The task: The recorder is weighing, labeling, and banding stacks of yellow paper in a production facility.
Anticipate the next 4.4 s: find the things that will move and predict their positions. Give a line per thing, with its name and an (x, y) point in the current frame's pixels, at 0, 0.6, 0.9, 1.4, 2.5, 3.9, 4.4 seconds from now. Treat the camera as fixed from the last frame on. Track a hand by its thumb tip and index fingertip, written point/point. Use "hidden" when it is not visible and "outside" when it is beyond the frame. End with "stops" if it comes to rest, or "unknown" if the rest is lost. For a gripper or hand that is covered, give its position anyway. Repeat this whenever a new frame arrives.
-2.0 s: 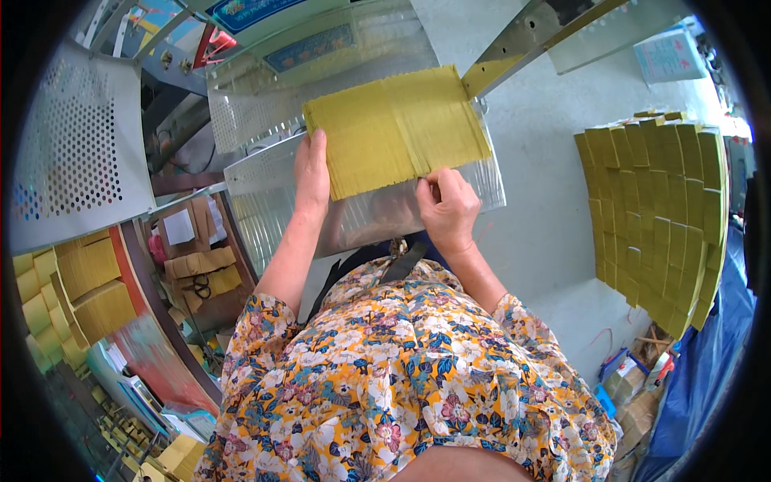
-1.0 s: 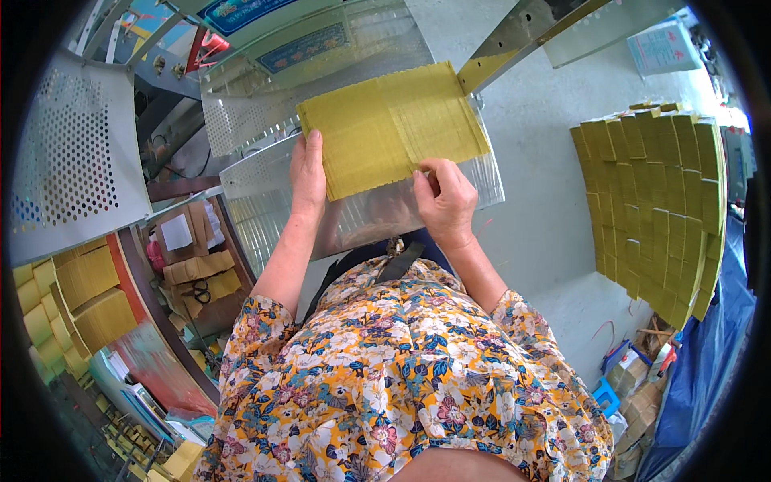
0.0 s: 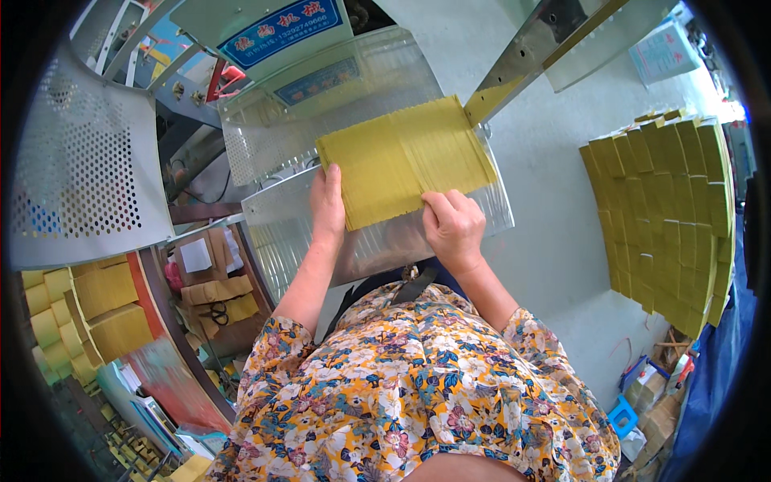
yellow paper stack: (406, 161) (407, 161) (409, 160) (409, 159) (374, 182) (369, 140) (355, 148)
left hand: (332, 165)/(340, 161) (332, 166)/(340, 162) (332, 165)/(341, 161) (334, 163)/(347, 160) (290, 183)/(321, 172) (296, 152)/(315, 142) (292, 164)/(305, 152)
right hand: (433, 205)/(430, 201) (425, 204)/(437, 204) (426, 206)/(440, 204) (491, 171)/(492, 169) (444, 148)/(426, 151) (439, 111)/(422, 103) (422, 116)/(406, 107)

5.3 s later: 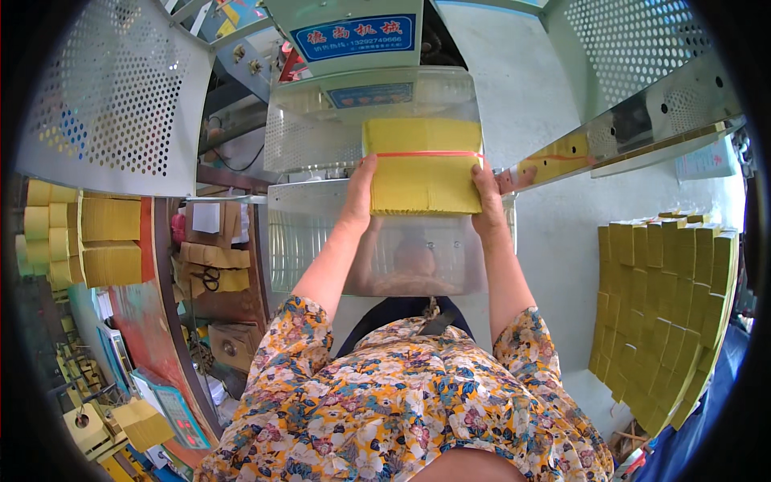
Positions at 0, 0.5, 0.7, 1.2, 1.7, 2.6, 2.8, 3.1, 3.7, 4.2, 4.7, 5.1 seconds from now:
yellow paper stack: (424, 165) (389, 187) (375, 203) (372, 203) (393, 199) (395, 201) (390, 212) (393, 216) (381, 223) (390, 216) (400, 211) (412, 224)
left hand: (372, 155)/(390, 155) (327, 187)/(346, 182) (308, 211)/(322, 205) (309, 208)/(309, 205) (318, 183)/(336, 193) (318, 180)/(346, 187) (335, 232)/(339, 214) (351, 242)/(348, 215) (317, 248)/(288, 191) (386, 243)/(378, 192) (344, 269)/(325, 217) (376, 271)/(374, 248)
right hand: (477, 167)/(469, 150) (441, 180)/(444, 157) (428, 195)/(432, 186) (435, 188)/(436, 186) (468, 177)/(455, 183) (448, 179)/(444, 180) (469, 202)/(458, 187) (458, 193)/(447, 181) (432, 200)/(439, 149) (392, 201)/(399, 161) (495, 194)/(482, 181) (485, 211)/(475, 190)

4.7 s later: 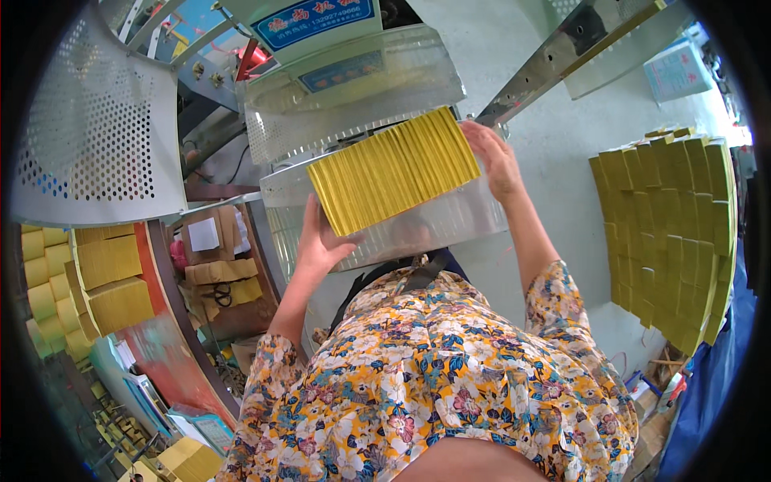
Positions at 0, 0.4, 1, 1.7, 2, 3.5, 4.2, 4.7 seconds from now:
yellow paper stack: (393, 171) (409, 180) (454, 223) (652, 260) (664, 244) (595, 171) stops
left hand: (351, 244)/(320, 197) (383, 238)/(375, 216) (389, 248)/(386, 231) (639, 245)/(629, 222) (658, 231)/(650, 213) (588, 174)/(580, 162) (581, 174)/(576, 166) (583, 172)/(581, 159)
right hand: (482, 133)/(465, 125) (476, 151)/(461, 135) (507, 191)/(484, 194) (634, 271)/(625, 265) (645, 268)/(637, 263) (596, 197)/(589, 204) (590, 196)/(585, 203) (594, 193)/(591, 197)

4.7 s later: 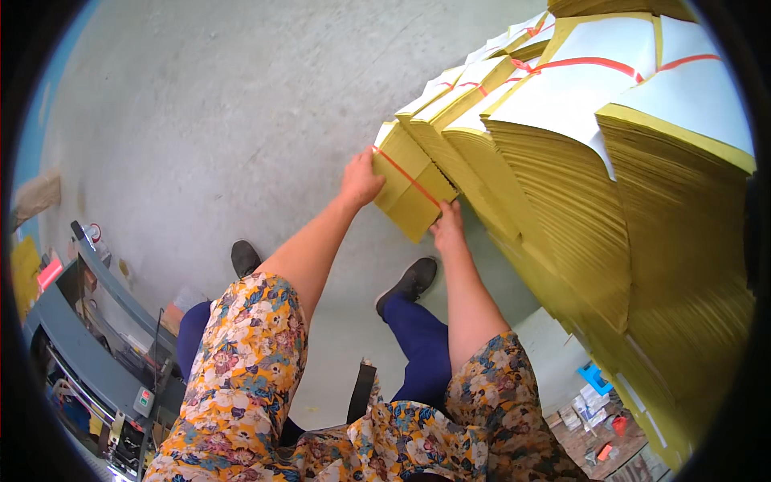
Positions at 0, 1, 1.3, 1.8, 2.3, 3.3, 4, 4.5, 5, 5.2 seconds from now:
yellow paper stack: (411, 181) (400, 331) hidden hidden hidden hidden hidden hidden hidden hidden
left hand: (386, 178)/(378, 144) (273, 455)/(271, 432) (343, 476)/(355, 467) outside/(330, 480) outside outside stops
right hand: (442, 198)/(447, 196) (346, 434)/(342, 416) (294, 415)/(285, 400) (262, 461)/(260, 454) (222, 473)/(226, 472) outside outside stops

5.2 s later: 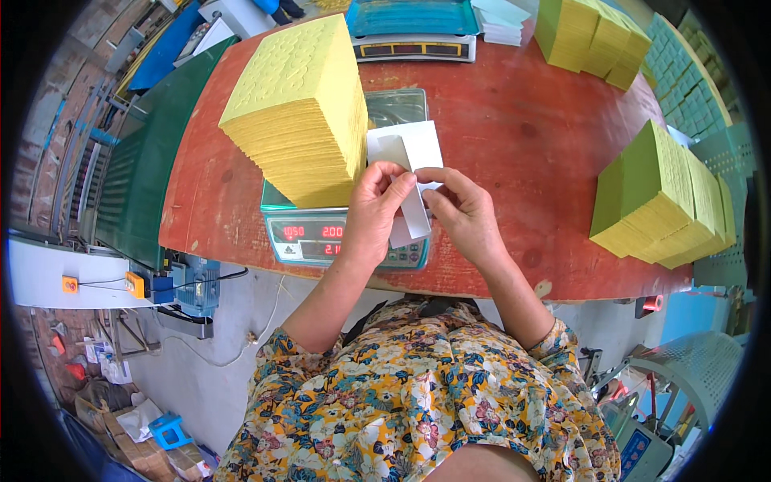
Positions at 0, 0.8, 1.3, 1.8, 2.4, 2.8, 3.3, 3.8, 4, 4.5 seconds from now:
yellow paper stack: (640, 193) (640, 193) (640, 193) (640, 193) (640, 193) (640, 193) (640, 193) (640, 193) (640, 193) (622, 242)
white paper sheet: (400, 187) (395, 185) (396, 171) (566, 217) (663, 155) (656, 154) (649, 149) (646, 150) (647, 151) (624, 212)
white paper sheet: (416, 207) (417, 188) (425, 188) (565, 236) (573, 278) (571, 277) (572, 278) (572, 278) (572, 279) (596, 329)
left hand: (411, 173)/(407, 175) (407, 179)/(408, 182) (402, 193)/(403, 191) (500, 221)/(521, 155) (650, 130)/(645, 136) (644, 131)/(638, 133) (636, 127)/(629, 130) (635, 121)/(621, 120) (668, 114)/(658, 104) (653, 190)/(641, 180)
right hand: (429, 198)/(421, 178) (431, 199)/(427, 177) (430, 190)/(436, 188) (583, 250)/(581, 261) (585, 282)/(584, 288) (582, 281)/(581, 286) (583, 282)/(582, 287) (583, 283)/(581, 288) (584, 283)/(584, 288) (603, 320)/(600, 308)

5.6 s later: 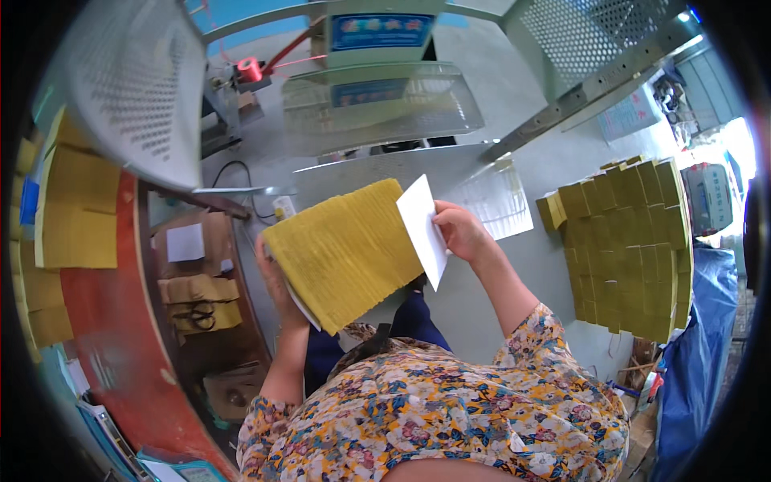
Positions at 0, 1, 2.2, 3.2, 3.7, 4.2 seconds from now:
yellow paper stack: (346, 253) (433, 215) (447, 207) (466, 158) (488, 145) (485, 147)
white paper sheet: (301, 306) (348, 248) hidden (395, 198) (397, 183) hidden
white paper sheet: (422, 230) (483, 204) hidden hidden hidden hidden
left hand: (281, 264)/(267, 238) (338, 228)/(355, 227) (356, 224)/(364, 221) (401, 193)/(395, 184) (413, 177)/(406, 159) (423, 172)/(415, 157)
right hand: (435, 222)/(415, 210) (482, 200)/(472, 187) (495, 193)/(477, 181) (509, 163)/(508, 159) (495, 157)/(499, 112) (479, 153)/(478, 116)

